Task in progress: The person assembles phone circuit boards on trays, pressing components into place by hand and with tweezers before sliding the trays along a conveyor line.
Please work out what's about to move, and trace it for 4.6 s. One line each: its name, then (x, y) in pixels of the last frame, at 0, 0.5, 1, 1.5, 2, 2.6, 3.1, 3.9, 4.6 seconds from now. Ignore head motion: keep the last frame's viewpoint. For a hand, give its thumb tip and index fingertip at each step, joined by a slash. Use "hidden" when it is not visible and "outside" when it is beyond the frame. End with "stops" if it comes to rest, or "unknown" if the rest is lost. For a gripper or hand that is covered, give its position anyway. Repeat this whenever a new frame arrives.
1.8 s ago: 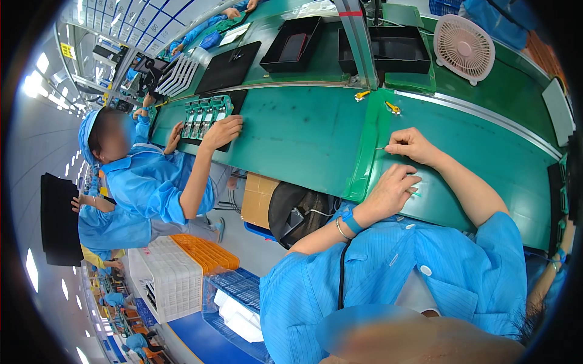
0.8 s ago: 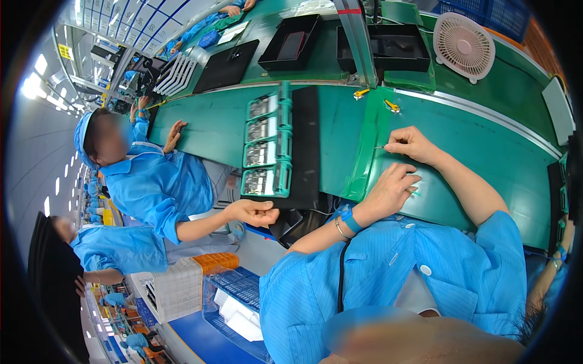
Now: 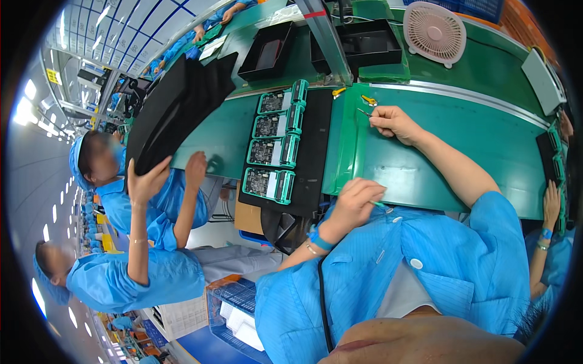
black tray with four green-framed circuit boards: (285, 147) (282, 152) (314, 162) (327, 172) (315, 162) stops
metal tweezers: (366, 113) (361, 122) (355, 118) (378, 113) (379, 133) (314, 89) (301, 90) stops
small green plastic pick: (377, 204) (237, 175) (256, 182) (262, 201) (268, 158) (289, 93) (288, 96) stops
left hand: (379, 196)/(381, 190) (242, 164)/(239, 162) (270, 182)/(264, 174) (285, 193)/(277, 176) (271, 165)/(270, 146) (284, 97)/(286, 91) (284, 97)/(285, 95) (284, 100)/(285, 99) (284, 101)/(286, 100)
right hand: (371, 120)/(376, 126) (364, 135)/(365, 134) (346, 130)/(348, 123) (361, 131)/(365, 125) (369, 137)/(374, 139) (315, 91)/(322, 87) (303, 88)/(314, 83) (306, 95)/(315, 87) (306, 95)/(310, 87)

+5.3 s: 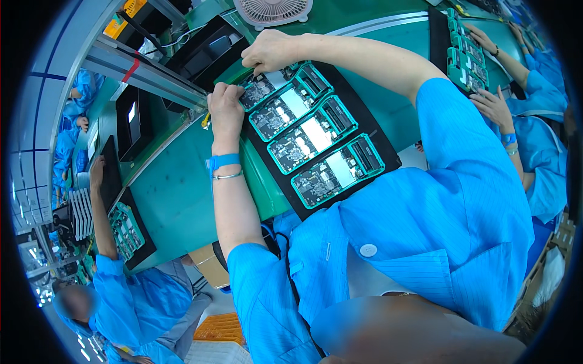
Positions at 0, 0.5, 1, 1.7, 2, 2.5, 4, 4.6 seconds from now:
metal tweezers: (248, 74) (261, 98) (266, 99) (265, 99) (266, 100) (267, 100) (286, 131) (286, 131)
small green plastic pick: (243, 86) (249, 111) (257, 113) (258, 113) (258, 113) (260, 115) (278, 144) (278, 143)
left hand: (237, 92)/(239, 90) (244, 113)/(245, 111) (252, 119)/(255, 116) (252, 120)/(255, 116) (251, 120)/(255, 116) (254, 122)/(258, 119) (271, 152)/(276, 147) (271, 152)/(277, 146)
right hand: (258, 75)/(261, 64) (272, 92)/(277, 80) (276, 99)/(284, 86) (275, 100)/(277, 88) (276, 100)/(279, 89) (277, 102)/(280, 90) (297, 129)/(298, 117) (297, 131)/(297, 118)

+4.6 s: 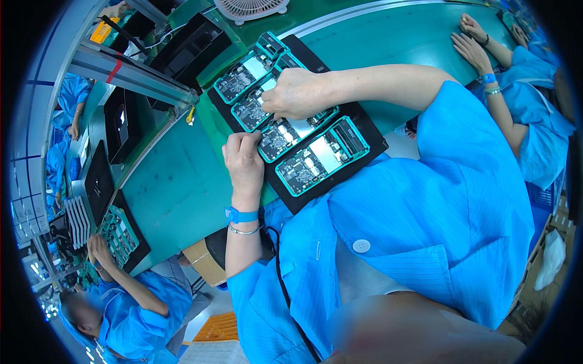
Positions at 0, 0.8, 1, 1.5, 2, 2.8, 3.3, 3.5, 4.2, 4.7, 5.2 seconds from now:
metal tweezers: (268, 120) (267, 119) (267, 119) (281, 125) (293, 150) stops
small green plastic pick: (261, 132) (260, 132) (260, 133) (265, 150) (283, 163) stops
left hand: (254, 142)/(259, 135) (254, 141)/(259, 135) (254, 140)/(258, 136) (259, 159)/(263, 155) (276, 173)/(280, 167) stops
right hand: (279, 119)/(278, 106) (278, 118)/(279, 106) (278, 118)/(279, 107) (289, 126)/(292, 113) (304, 149)/(308, 135) (306, 150)/(308, 139) (309, 145)/(309, 140) stops

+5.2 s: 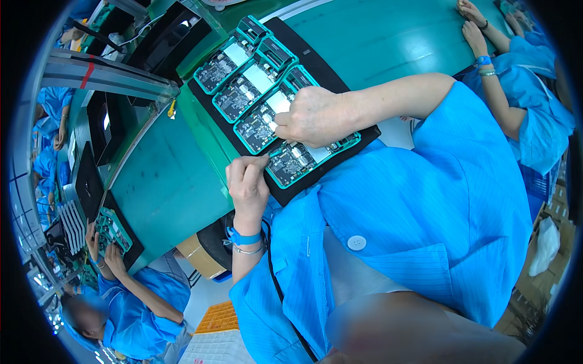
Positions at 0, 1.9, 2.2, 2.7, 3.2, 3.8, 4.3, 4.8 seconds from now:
black tray with four green-framed circuit boards: (278, 109) (279, 108) (277, 108) (277, 109) (279, 106) (304, 88) (312, 79) (261, 111)
metal tweezers: (278, 145) (300, 29) (306, 28) (303, 40) (308, 39) (334, 32) (341, 28) (190, 117)
small green plastic pick: (269, 157) (242, 144) (240, 144) (241, 145) (240, 146) (189, 200) (174, 213) (193, 224)
left hand: (261, 166)/(266, 160) (240, 152)/(237, 145) (239, 152)/(237, 145) (239, 153)/(238, 146) (237, 155)/(236, 148) (188, 207)/(187, 201) (173, 219)/(171, 213) (191, 229)/(189, 224)
right hand: (295, 135)/(294, 127) (299, 39)/(304, 33) (298, 40)/(301, 33) (299, 58)/(304, 58) (304, 57)/(308, 59) (323, 45)/(326, 45) (336, 39)/(340, 38) (180, 133)/(192, 138)

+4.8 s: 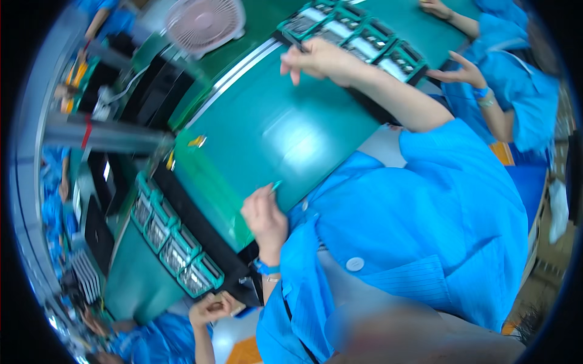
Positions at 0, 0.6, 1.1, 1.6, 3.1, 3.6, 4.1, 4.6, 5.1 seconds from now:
metal tweezers: (296, 44) (215, 177) (179, 171) (193, 166) (139, 190) (138, 191) (140, 189) stops
small green plastic pick: (275, 187) (166, 282) (177, 274) (170, 259) (136, 199) stops
left hand: (271, 196)/(271, 186) (171, 284)/(171, 283) (177, 274)/(182, 272) (173, 264)/(177, 263) (134, 202)/(133, 201) (135, 203)/(134, 202) stops
right hand: (283, 57)/(288, 71) (213, 195)/(218, 198) (176, 190)/(183, 186) (187, 184)/(190, 180) (149, 183)/(146, 180) (151, 186)/(145, 182) (149, 185)/(146, 179) stops

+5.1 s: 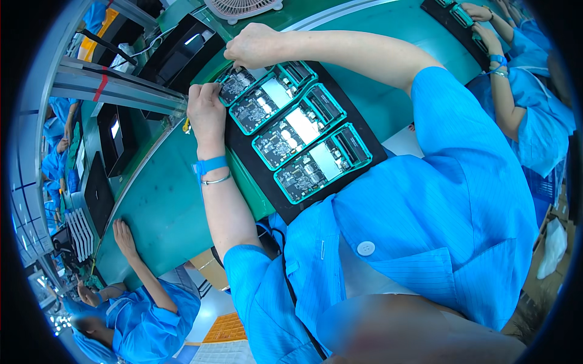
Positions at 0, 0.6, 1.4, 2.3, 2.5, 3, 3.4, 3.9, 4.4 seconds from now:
metal tweezers: (227, 68) (226, 68) (227, 67) (227, 67) (226, 66) (226, 68) (244, 90) stops
small green plastic pick: (220, 84) (220, 84) (220, 82) (220, 83) (220, 83) (221, 85) (230, 108) (233, 105) (237, 106)
left hand: (216, 89)/(217, 86) (216, 88)/(217, 85) (216, 86)/(216, 85) (216, 87)/(217, 85) (216, 86)/(217, 85) (216, 88)/(216, 87) (225, 112)/(225, 110) (230, 109)/(230, 106) (232, 114)/(236, 110)
right hand: (238, 66)/(238, 58) (237, 66)/(240, 56) (238, 64)/(243, 55) (238, 66)/(243, 55) (239, 65)/(245, 55) (238, 66)/(243, 56) (253, 84)/(260, 71) (254, 90)/(255, 80) (257, 87)/(258, 77)

